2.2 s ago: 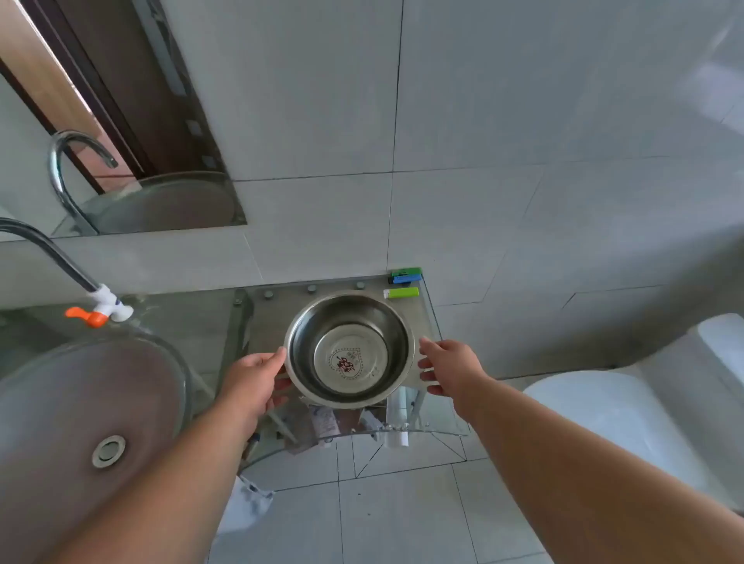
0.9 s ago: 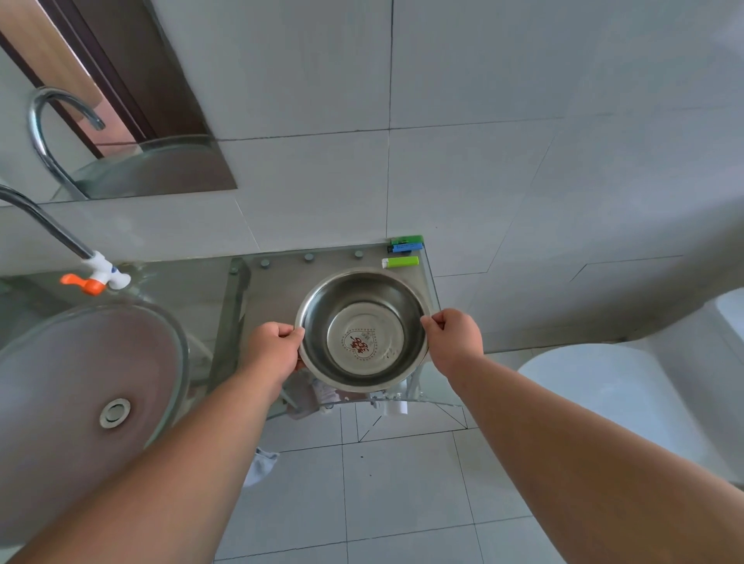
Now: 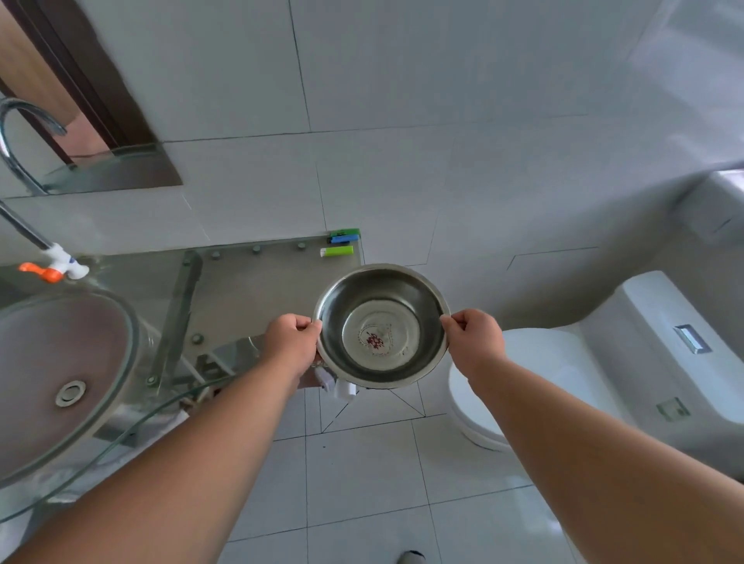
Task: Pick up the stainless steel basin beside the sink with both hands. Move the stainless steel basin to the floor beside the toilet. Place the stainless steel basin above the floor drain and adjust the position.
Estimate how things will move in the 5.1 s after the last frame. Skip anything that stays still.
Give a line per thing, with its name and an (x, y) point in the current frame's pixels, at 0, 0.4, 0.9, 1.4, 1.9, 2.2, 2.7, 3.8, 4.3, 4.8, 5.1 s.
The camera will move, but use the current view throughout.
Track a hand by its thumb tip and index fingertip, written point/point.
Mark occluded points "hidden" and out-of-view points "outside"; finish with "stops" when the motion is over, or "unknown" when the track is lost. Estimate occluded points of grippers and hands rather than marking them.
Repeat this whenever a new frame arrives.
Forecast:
stainless steel basin: (381, 326) (419, 346) (471, 354) (488, 373) (454, 400) (434, 409) (409, 415) (397, 422) (386, 412) (384, 408) (383, 405)
left hand: (318, 320)/(319, 328) (348, 332)/(349, 339) (397, 355)/(401, 362) (418, 380)/(426, 392) (394, 406)/(398, 415) (380, 411)/(384, 419) (362, 414)/(367, 423) (365, 423)/(366, 434) (355, 413)/(360, 418) (355, 408)/(360, 412) (354, 406)/(360, 412)
right hand: (447, 316)/(447, 335) (491, 343)/(488, 361) (541, 340)/(542, 357) (548, 355)/(551, 372) (506, 385)/(509, 397) (482, 397)/(483, 407) (451, 409)/(451, 416) (428, 416)/(428, 422) (415, 406)/(416, 411) (412, 402)/(413, 406) (411, 398)/(412, 403)

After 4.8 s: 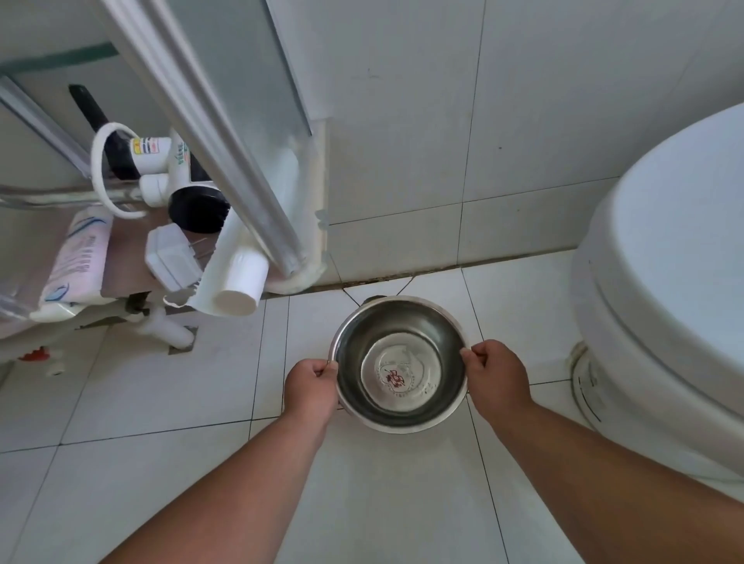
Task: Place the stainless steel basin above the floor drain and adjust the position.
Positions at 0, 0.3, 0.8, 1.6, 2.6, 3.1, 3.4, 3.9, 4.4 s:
stainless steel basin: (400, 364) (398, 358) (392, 357) (382, 364) (384, 356) (377, 360) (369, 360) (371, 361) (378, 357)
left hand: (333, 363)/(344, 373) (333, 360)/(344, 374) (328, 359)/(341, 369) (318, 366)/(332, 376) (316, 358)/(327, 367) (308, 363)/(321, 374) (300, 362)/(312, 371) (301, 364)/(312, 372) (309, 359)/(319, 367)
right hand: (467, 350)/(469, 360) (463, 341)/(466, 352) (457, 340)/(459, 352) (446, 347)/(449, 359) (450, 338)/(453, 352) (445, 339)/(447, 352) (437, 339)/(441, 352) (437, 341)/(441, 354) (445, 337)/(447, 351)

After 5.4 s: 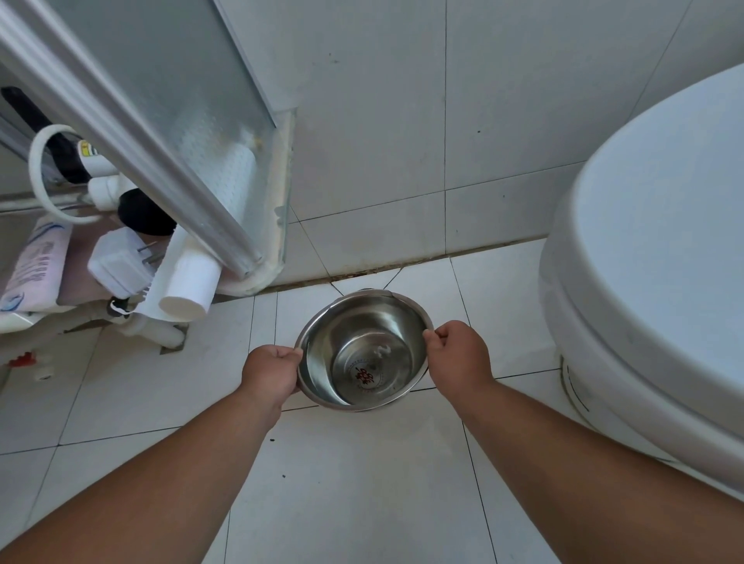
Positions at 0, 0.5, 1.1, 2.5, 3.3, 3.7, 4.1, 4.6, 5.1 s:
left hand: (298, 353)/(308, 362) (296, 356)/(304, 361) (298, 353)/(305, 359) (302, 350)/(308, 367) (301, 350)/(304, 365) (301, 347)/(304, 359) (299, 344)/(302, 350) stops

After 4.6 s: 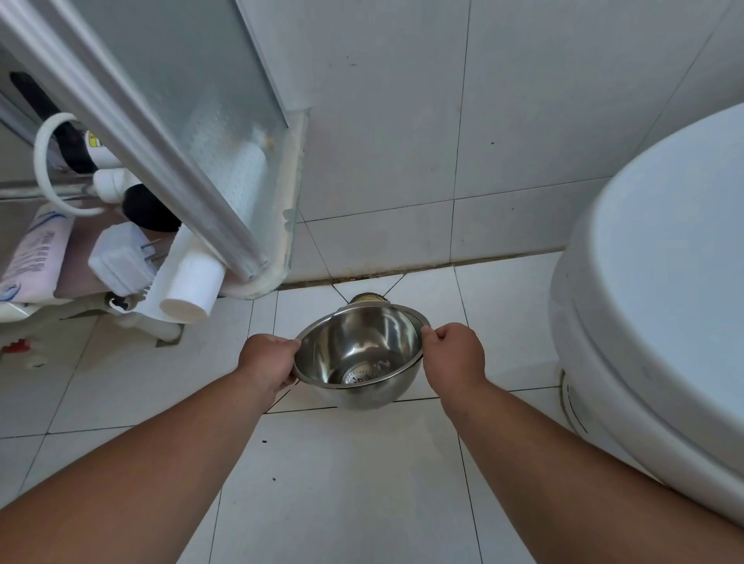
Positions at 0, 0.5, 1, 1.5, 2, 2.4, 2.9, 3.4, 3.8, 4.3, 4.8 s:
stainless steel basin: (360, 352) (357, 356) (361, 357) (363, 357) (361, 354) (359, 348) (354, 336) (355, 330) (349, 323) (347, 311) (348, 314)
left hand: (295, 344)/(298, 353) (293, 348)/(295, 353) (297, 344)/(294, 349) (299, 348)/(292, 346) (297, 351)/(302, 347) (295, 340)/(292, 339) (290, 327)/(284, 324) (295, 321)/(282, 320) (287, 323)/(274, 319) (289, 300)/(271, 301) (286, 310)/(272, 305)
right hand: (431, 330)/(438, 351) (427, 328)/(434, 353) (432, 329)/(439, 353) (434, 328)/(438, 348) (427, 316)/(431, 332) (421, 303)/(425, 310) (413, 291)/(418, 293) (431, 297)/(423, 293) (411, 285)/(407, 288) (416, 284)/(400, 285) (421, 275)/(414, 291)

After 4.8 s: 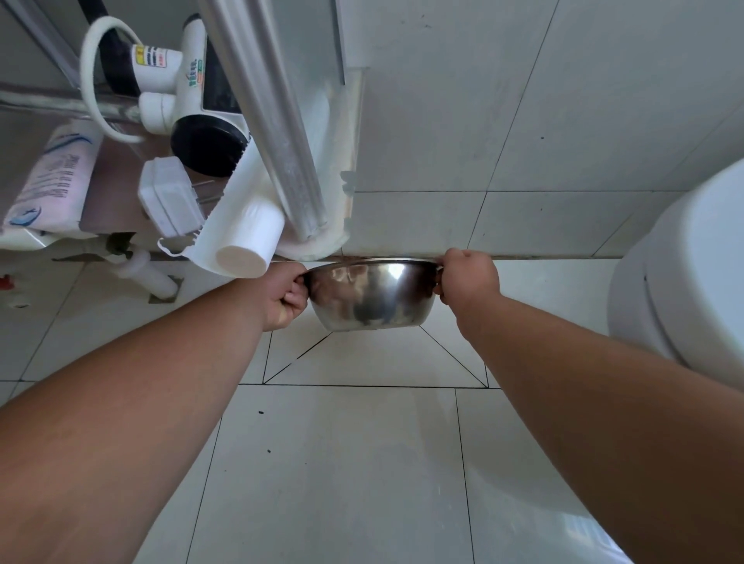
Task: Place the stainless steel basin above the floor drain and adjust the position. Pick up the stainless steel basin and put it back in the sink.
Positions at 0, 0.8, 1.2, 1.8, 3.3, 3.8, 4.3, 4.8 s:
stainless steel basin: (372, 293) (391, 304) (410, 351) (472, 507) hidden hidden hidden hidden
left hand: (305, 280)/(294, 273) (321, 300)/(323, 313) (331, 339)/(325, 352) (293, 512)/(252, 562) unknown
right hand: (454, 262)/(442, 278) (465, 304)/(469, 296) (494, 392)/(493, 388) outside/(657, 535) unknown

